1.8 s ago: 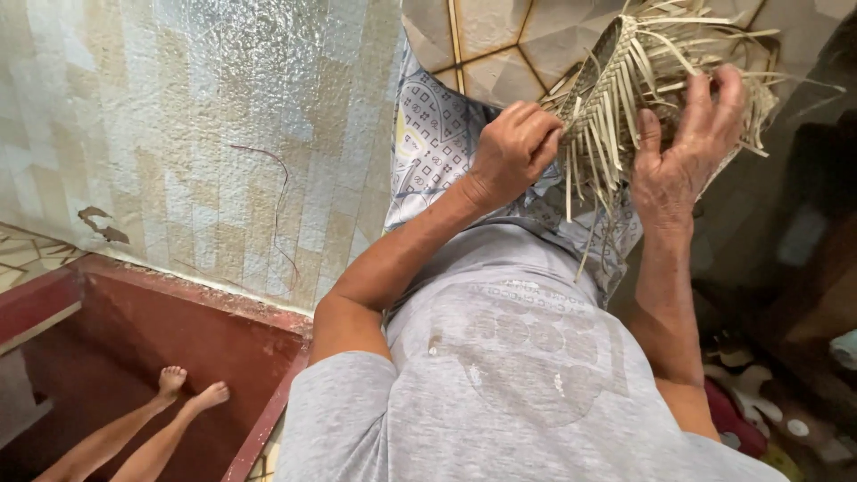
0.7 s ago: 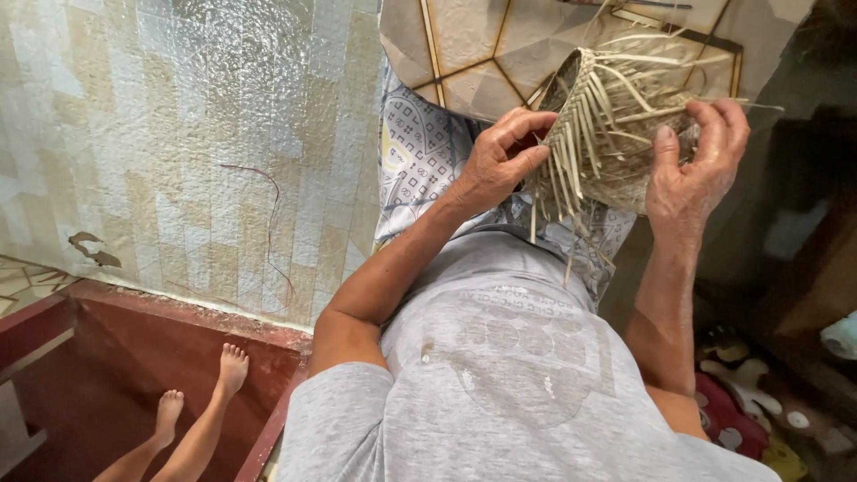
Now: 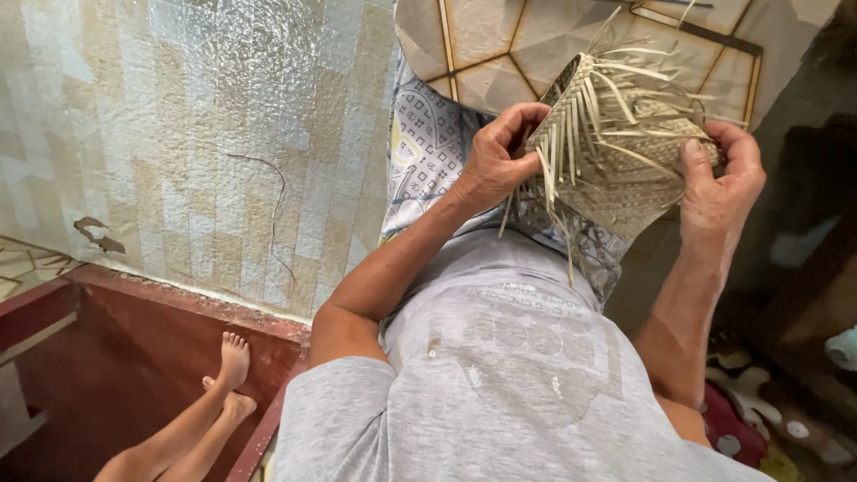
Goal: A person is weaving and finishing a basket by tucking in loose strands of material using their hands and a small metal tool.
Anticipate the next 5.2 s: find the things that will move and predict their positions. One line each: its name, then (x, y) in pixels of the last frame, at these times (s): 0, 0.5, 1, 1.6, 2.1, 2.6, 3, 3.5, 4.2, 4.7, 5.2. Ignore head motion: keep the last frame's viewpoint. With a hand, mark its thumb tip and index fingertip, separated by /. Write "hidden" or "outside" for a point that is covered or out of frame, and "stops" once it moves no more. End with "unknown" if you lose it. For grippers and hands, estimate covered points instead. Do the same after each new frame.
woven straw basket: (623, 145) (608, 152) (599, 167) (662, 131) (616, 154) (611, 157) (625, 144) (629, 152) (606, 166) (627, 163) (624, 155)
left hand: (543, 161)/(553, 118) (538, 145)/(548, 113) (536, 147)/(542, 130) (580, 154)/(587, 120) (539, 176)/(547, 165) (539, 183)/(541, 171) (539, 174)/(538, 163) (526, 167)/(532, 142) (536, 159)/(538, 121) (545, 169)/(547, 159) (545, 172)/(558, 142)
right hand: (691, 151)/(706, 127) (667, 157)/(686, 129) (653, 188)/(677, 155) (736, 172)/(774, 206) (711, 188)/(705, 166) (673, 197)/(686, 151) (671, 198)/(704, 146) (661, 209)/(713, 158) (637, 217)/(660, 189) (667, 208)/(691, 190) (679, 186)/(689, 177)

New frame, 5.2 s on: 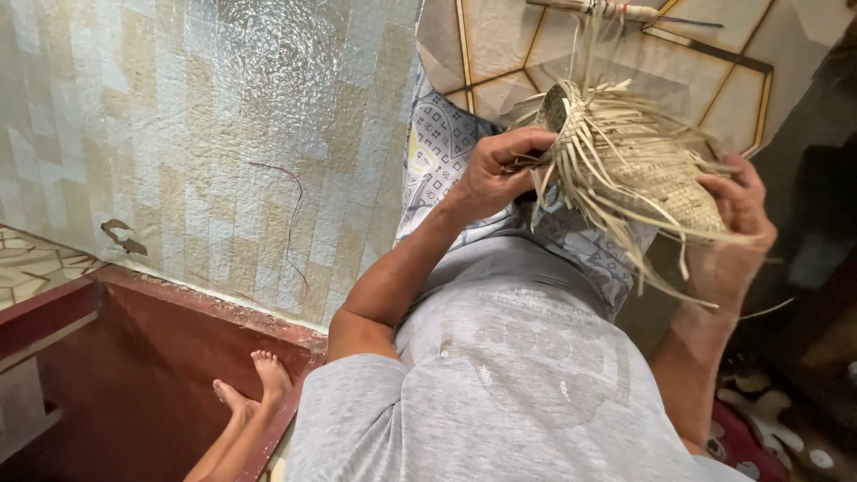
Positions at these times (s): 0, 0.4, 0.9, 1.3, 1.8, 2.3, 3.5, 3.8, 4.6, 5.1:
woven straw basket: (633, 161) (623, 161) (635, 153) (626, 155) (619, 157) (619, 159) (622, 150) (614, 156) (598, 167) (598, 167)
metal hook tool with wooden handle: (615, 9) (615, 9) (615, 9) (615, 9) hidden hidden hidden hidden (629, 18) (776, 207)
left hand: (555, 176)/(567, 147) (557, 184)/(564, 164) (561, 173)/(560, 125) (549, 170)/(558, 139) (538, 176)/(550, 147) (543, 166)/(548, 141) (552, 152)/(536, 135) (532, 105)/(536, 127) (618, 31)/(608, 44) (478, 104)/(483, 89)
right hand: (689, 192)/(699, 183) (676, 201)/(719, 159) (687, 196)/(774, 160) (679, 198)/(733, 159) (672, 198)/(722, 157) (667, 198)/(707, 157) (663, 200)/(729, 154) (650, 208)/(710, 163) (818, 208)/(825, 183) (829, 178)/(808, 198)

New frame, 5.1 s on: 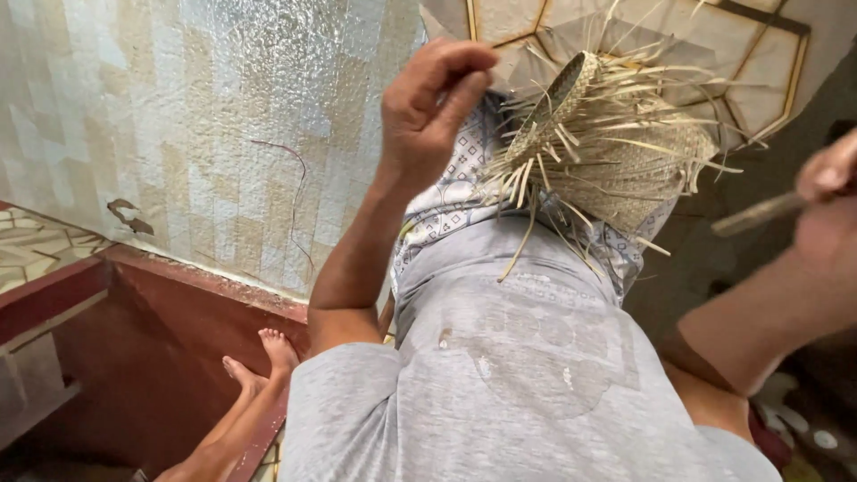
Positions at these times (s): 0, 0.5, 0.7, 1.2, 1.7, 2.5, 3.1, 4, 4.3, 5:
woven straw basket: (613, 147) (613, 147) (604, 150) (610, 148) (610, 145) (611, 172) (611, 160) stops
metal hook tool with wooden handle: (810, 197) (706, 176) (675, 163) (677, 161) (687, 160) (706, 184) (699, 180) (690, 171) (704, 169) (723, 160)
left hand: (486, 81)/(492, 65) (507, 147)/(522, 130) (540, 164)/(543, 140) (521, 150)/(543, 82) (580, 183)/(553, 109) (587, 121)/(563, 145) (583, 169)/(578, 121) (550, 137)/(563, 128) (550, 138)/(561, 134) (547, 142)/(557, 144)
right hand: outside/(847, 187) (712, 144)/(700, 145) (683, 128)/(676, 131) (688, 121)/(680, 126) (697, 121)/(694, 105) (636, 167)/(612, 147) (627, 162)/(599, 142) (624, 150)/(585, 135) stops

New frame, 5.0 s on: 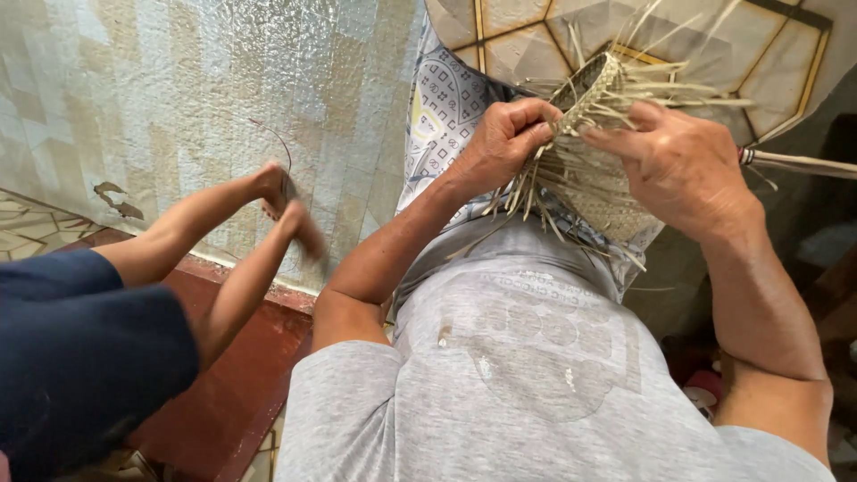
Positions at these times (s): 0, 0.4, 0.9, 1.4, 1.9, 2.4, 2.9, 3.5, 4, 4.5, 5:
metal hook tool with wooden handle: (737, 155) (744, 157) (749, 145) (748, 152) (698, 147) (718, 141) (687, 140) (687, 140) (694, 142) (683, 134) (693, 143)
left hand: (550, 134)/(560, 136) (555, 131)/(567, 134) (555, 135)/(567, 136) (554, 135)/(566, 136) (554, 139)/(564, 140) (552, 145)/(568, 142) (553, 143)/(572, 136) (564, 150)/(558, 105) (553, 151)/(553, 142) (545, 107)/(549, 98) (550, 124)/(563, 115)
right hand: (635, 140)/(587, 130) (636, 140)/(596, 137) (636, 141)/(601, 138) (634, 138)/(610, 142) (615, 156)/(593, 143) (636, 145)/(593, 137) (619, 150)/(598, 134) (613, 147)/(596, 125) (612, 142)/(597, 123) (617, 137)/(592, 121) (612, 138)/(574, 117)

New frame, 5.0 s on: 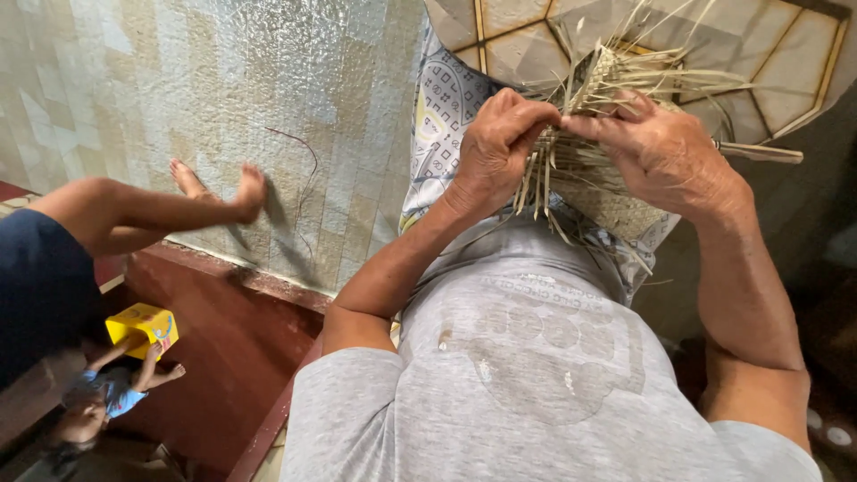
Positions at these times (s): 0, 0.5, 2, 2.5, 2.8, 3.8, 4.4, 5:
woven straw basket: (613, 150) (618, 149) (621, 139) (602, 146) (596, 144) (597, 160) (605, 151) (605, 142)
metal hook tool with wooden handle: (690, 143) (691, 141) (695, 126) (651, 133) (633, 134) (634, 128) (668, 120) hidden
left hand: (544, 126)/(556, 118) (546, 130)/(553, 125) (551, 135)/(548, 138) (555, 160)/(552, 150) (558, 160)/(554, 141) (532, 114)/(540, 111) (549, 115)/(549, 101) (576, 132)/(594, 105)
right hand: (608, 139)/(568, 119) (603, 139)/(590, 124) (599, 119)/(592, 119) (584, 160)/(570, 148) (583, 153)/(577, 137) (629, 132)/(618, 127) (610, 125)/(611, 118) (606, 133)/(591, 104)

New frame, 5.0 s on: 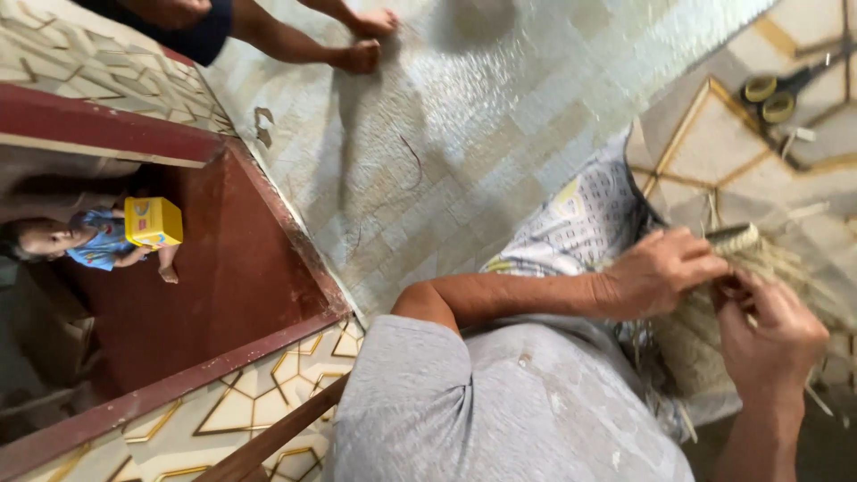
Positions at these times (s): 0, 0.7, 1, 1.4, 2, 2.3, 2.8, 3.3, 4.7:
woven straw basket: (723, 301) (703, 286) (736, 304) (738, 308) (765, 327) (760, 322) (746, 295) (729, 296) (718, 304)
metal hook tool with wooden handle: hidden hidden hidden (798, 311) (814, 323) (814, 323) (794, 308) (782, 319) (773, 326)
left hand: (697, 279)/(729, 267) (665, 266)/(678, 258) (699, 263)/(699, 260) (690, 244)/(694, 240) (704, 251)/(711, 246) (700, 238)/(704, 235) (675, 244)/(706, 227) (659, 265)/(659, 260) (656, 262)/(652, 261)
right hand: (728, 295)/(731, 266) (683, 272)/(686, 264) (711, 274)/(716, 272) (714, 272)/(718, 266) outside outside (745, 281)/(748, 274) (684, 275)/(687, 253) (712, 290)/(714, 282)

